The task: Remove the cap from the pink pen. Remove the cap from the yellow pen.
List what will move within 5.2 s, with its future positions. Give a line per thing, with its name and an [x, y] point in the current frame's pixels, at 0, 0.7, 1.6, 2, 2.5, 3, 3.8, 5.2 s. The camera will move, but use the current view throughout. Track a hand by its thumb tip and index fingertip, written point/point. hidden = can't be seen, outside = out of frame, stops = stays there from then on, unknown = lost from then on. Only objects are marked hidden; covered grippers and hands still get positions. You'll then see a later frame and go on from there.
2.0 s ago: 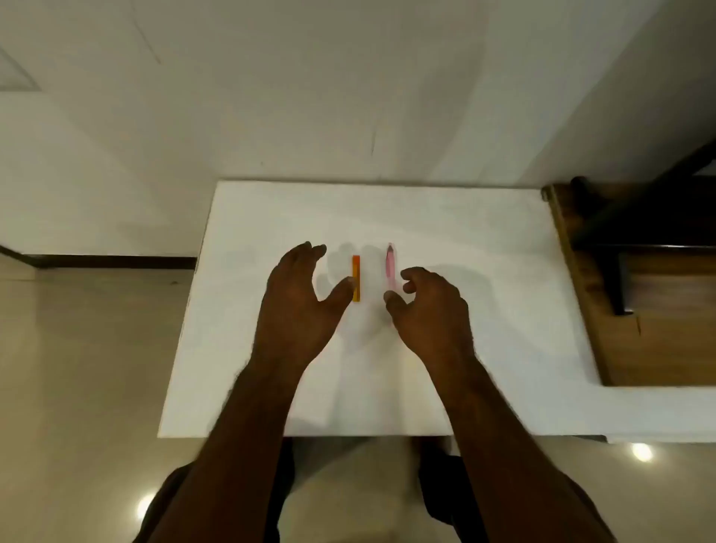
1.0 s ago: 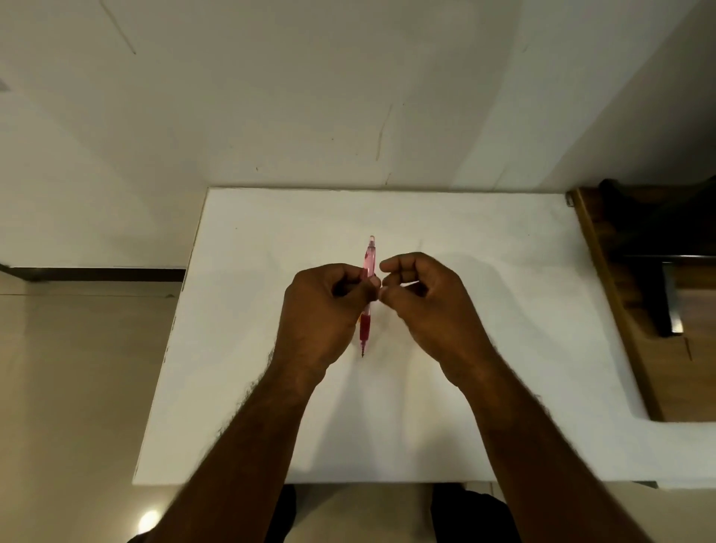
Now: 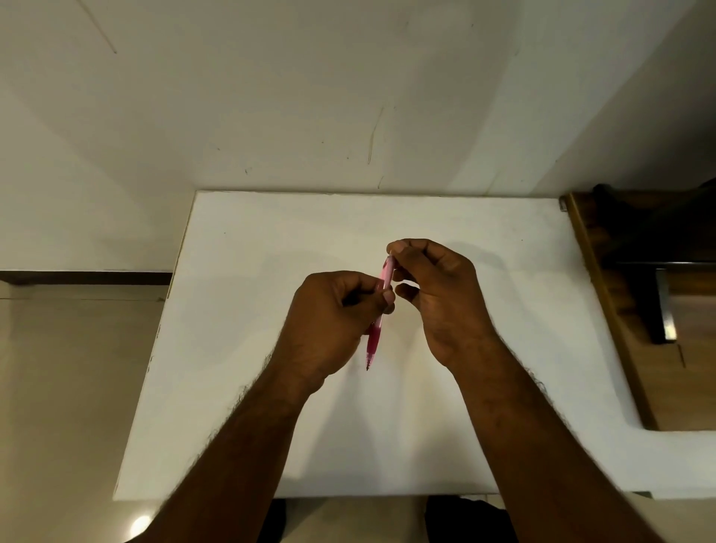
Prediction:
pink mechanical pencil: [379, 310] [368, 314] [378, 326] [375, 329] [377, 325] [386, 315] [383, 322] [383, 322]
yellow lead refill tube: [353, 310] [353, 310] [353, 310] [353, 310] [353, 310] [353, 310] [359, 300] [342, 296]
small orange cap: [353, 279] [353, 279] [353, 279] [353, 279] [353, 279] [353, 279] [381, 280] hidden
small translucent pink cap: [392, 251] hidden hidden [399, 292] stops
tiny gray eraser plug: hidden [377, 262] [391, 273] [401, 280] [411, 287] stops
left hand: [384, 288]/[390, 299] [379, 296]/[380, 304] [389, 302]/[392, 314] [388, 307]/[388, 320] [386, 298]/[383, 309] [366, 279]/[355, 289] [368, 307]/[358, 300] [352, 308]/[345, 293]
right hand: [397, 248]/[389, 252] [401, 280]/[402, 286] [400, 263]/[390, 267] [416, 270]/[419, 283] [415, 272]/[414, 281] [378, 315]/[391, 310] [392, 272]/[396, 271] [370, 285]/[366, 276]

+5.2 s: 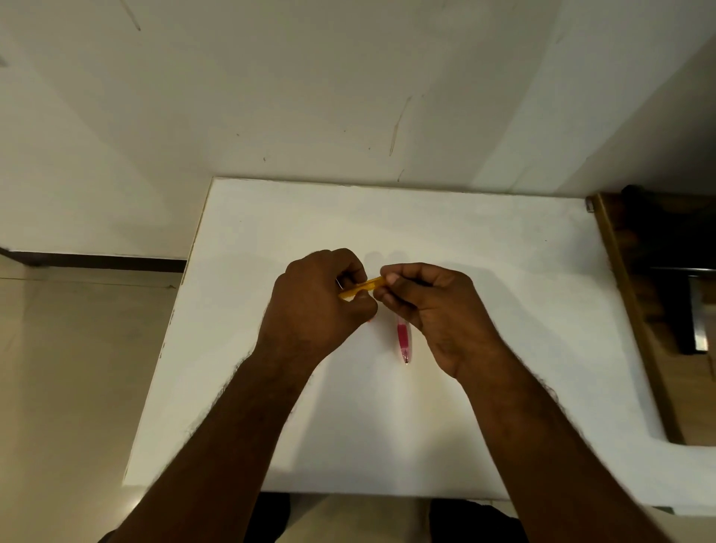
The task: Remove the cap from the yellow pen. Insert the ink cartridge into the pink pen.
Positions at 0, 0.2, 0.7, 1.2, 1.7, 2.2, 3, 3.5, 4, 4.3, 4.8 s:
pink mechanical pencil: [401, 321] [401, 321] [401, 321] [401, 321] [401, 321] [401, 321] [401, 321] [401, 321] [417, 294] [409, 274] [388, 269]
thin pencil lead: hidden hidden hidden hidden [398, 267] [412, 258] [407, 265] [453, 255] [470, 246] [461, 236] [440, 239]
left hand: [370, 302]/[364, 286] [368, 295]/[367, 280] [364, 290]/[366, 276] [362, 291]/[365, 278] [359, 288]/[363, 277] [359, 289]/[361, 278] [390, 272]/[387, 272] [416, 292]/[382, 302] [420, 296]/[396, 302] [400, 283]/[395, 273] [380, 277]/[378, 271]
right hand: [389, 280]/[385, 270] [390, 286]/[384, 275] [391, 282]/[385, 270] [401, 271]/[396, 258] [417, 259]/[426, 244] [441, 246]/[470, 228] [420, 248]/[443, 235] [466, 247]/[461, 259] [490, 240]/[478, 248] [482, 229]/[469, 235] [460, 227]/[450, 239]

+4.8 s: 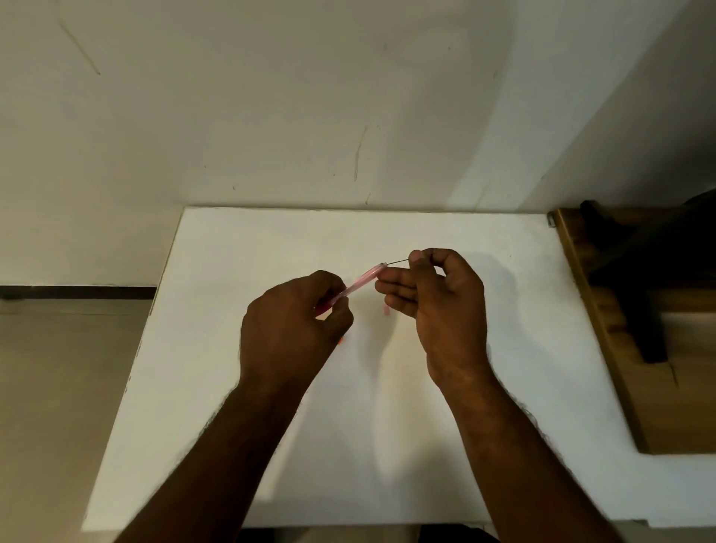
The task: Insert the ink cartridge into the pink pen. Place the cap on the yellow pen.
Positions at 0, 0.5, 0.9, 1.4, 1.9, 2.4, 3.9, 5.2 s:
pink mechanical pencil: [343, 294] [340, 292] [342, 296] [342, 298] [346, 299] [337, 300] [343, 299] [375, 326]
small translucent pink cap: [386, 309] [386, 309] [386, 309] [386, 309] [386, 309] [386, 309] [389, 273] [370, 280]
tiny gray eraser plug: [397, 305] [397, 305] [394, 304] [393, 290] [392, 273] [385, 285] hidden hidden
left hand: [342, 301]/[341, 295] [341, 299]/[340, 292] [342, 300]/[342, 295] [343, 301]/[342, 299] [342, 304]/[344, 300] [334, 300]/[339, 295] [339, 300]/[342, 300] [313, 298]/[315, 295]
right hand: [417, 249]/[409, 261] [423, 294]/[417, 284] [402, 299]/[401, 300] [404, 269]/[407, 264] [400, 274]/[407, 258] [391, 283]/[398, 252] [399, 275]/[393, 267] [345, 312]/[352, 303]

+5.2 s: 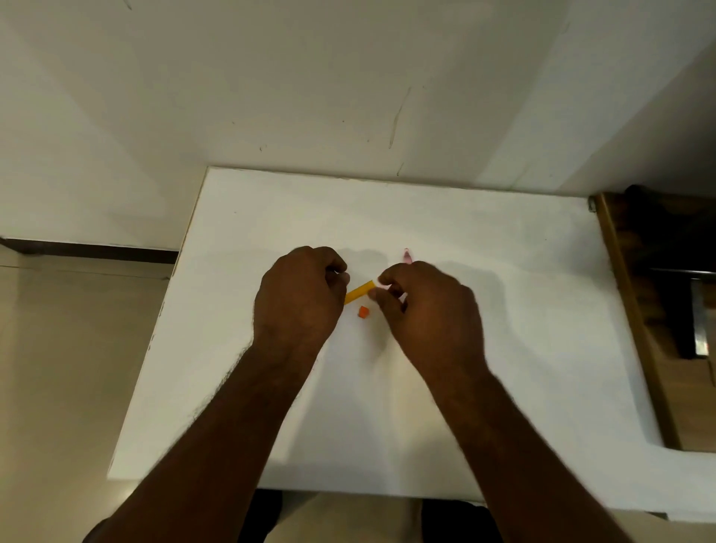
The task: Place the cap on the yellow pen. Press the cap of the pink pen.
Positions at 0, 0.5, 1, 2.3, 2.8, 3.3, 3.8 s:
pink mechanical pencil: [408, 293] [408, 293] [408, 293] [413, 290] [462, 248] [477, 262] [471, 266]
yellow lead refill tube: [355, 294] [356, 294] [380, 280] [363, 303] stops
small orange cap: [364, 312] [383, 288] [402, 262] [363, 275] stops
small translucent pink cap: [407, 253] [407, 253] [407, 253] [407, 252] [495, 200] [534, 233] [524, 242]
left hand: [340, 269]/[342, 266] [360, 298]/[349, 279] [376, 284]/[375, 273] [375, 296]/[352, 291] [376, 270]/[351, 278] stops
right hand: [375, 284]/[381, 276] [387, 277]/[394, 273] [404, 263]/[409, 255] [400, 291]/[418, 265] [487, 219]/[443, 231] [532, 224]/[493, 257] [522, 228]/[493, 265]

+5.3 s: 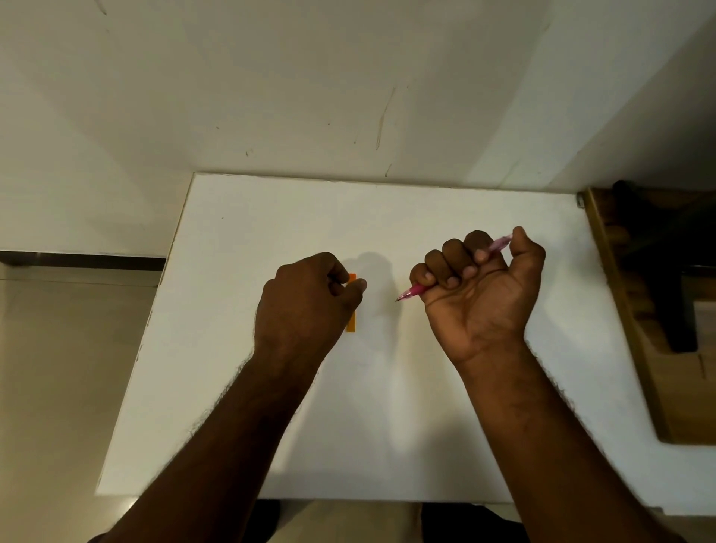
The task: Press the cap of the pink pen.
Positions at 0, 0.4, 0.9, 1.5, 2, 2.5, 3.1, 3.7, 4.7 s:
pink mechanical pencil: [456, 268] [455, 267] [452, 266] [456, 261] [456, 262] [450, 263] [445, 266] [434, 268] [434, 263]
small translucent pink cap: [508, 238] [508, 237] [505, 238] [519, 228] [516, 230] [510, 232] [503, 232] [488, 230] [483, 224]
left hand: [359, 276]/[341, 286] [360, 272]/[346, 273] [351, 244]/[343, 228] [343, 244]/[338, 224] [339, 244]/[340, 227] [337, 239]/[338, 226] [340, 240]/[341, 230] [339, 240]/[340, 231] [341, 240]/[345, 232]
right hand: [507, 229]/[478, 263] [505, 227]/[476, 261] [504, 227]/[474, 261] [514, 220]/[477, 256] [513, 221]/[474, 258] [509, 222]/[470, 261] [504, 223]/[464, 263] [497, 220]/[450, 263] [483, 217]/[449, 261]

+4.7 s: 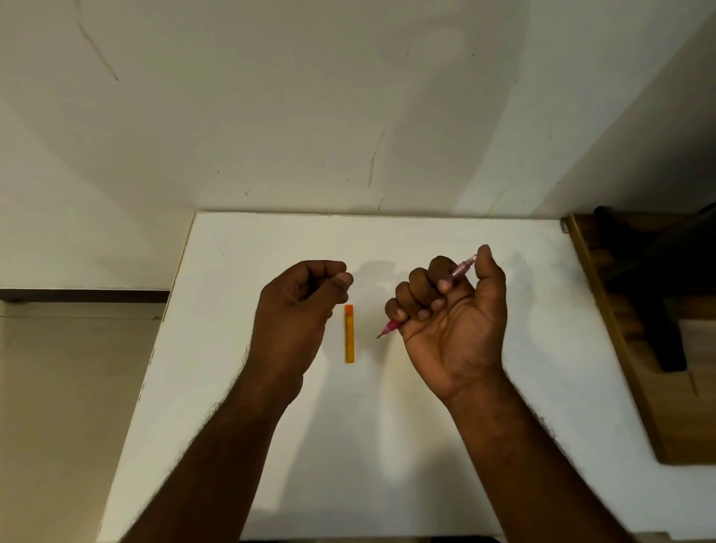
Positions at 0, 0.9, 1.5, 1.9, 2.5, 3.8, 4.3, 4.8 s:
pink mechanical pencil: [428, 297] [419, 296] [411, 299] [405, 315] [426, 300] [434, 302] stops
small translucent pink cap: [473, 259] [447, 258] hidden hidden [466, 265] [480, 273] [485, 274] [490, 273]
right hand: [473, 252]/[443, 295] [445, 251]/[417, 293] [429, 253]/[410, 297] [418, 259]/[403, 303] [462, 252]/[444, 290] [480, 256]/[460, 294] [488, 255]/[460, 296] [490, 255]/[462, 298]

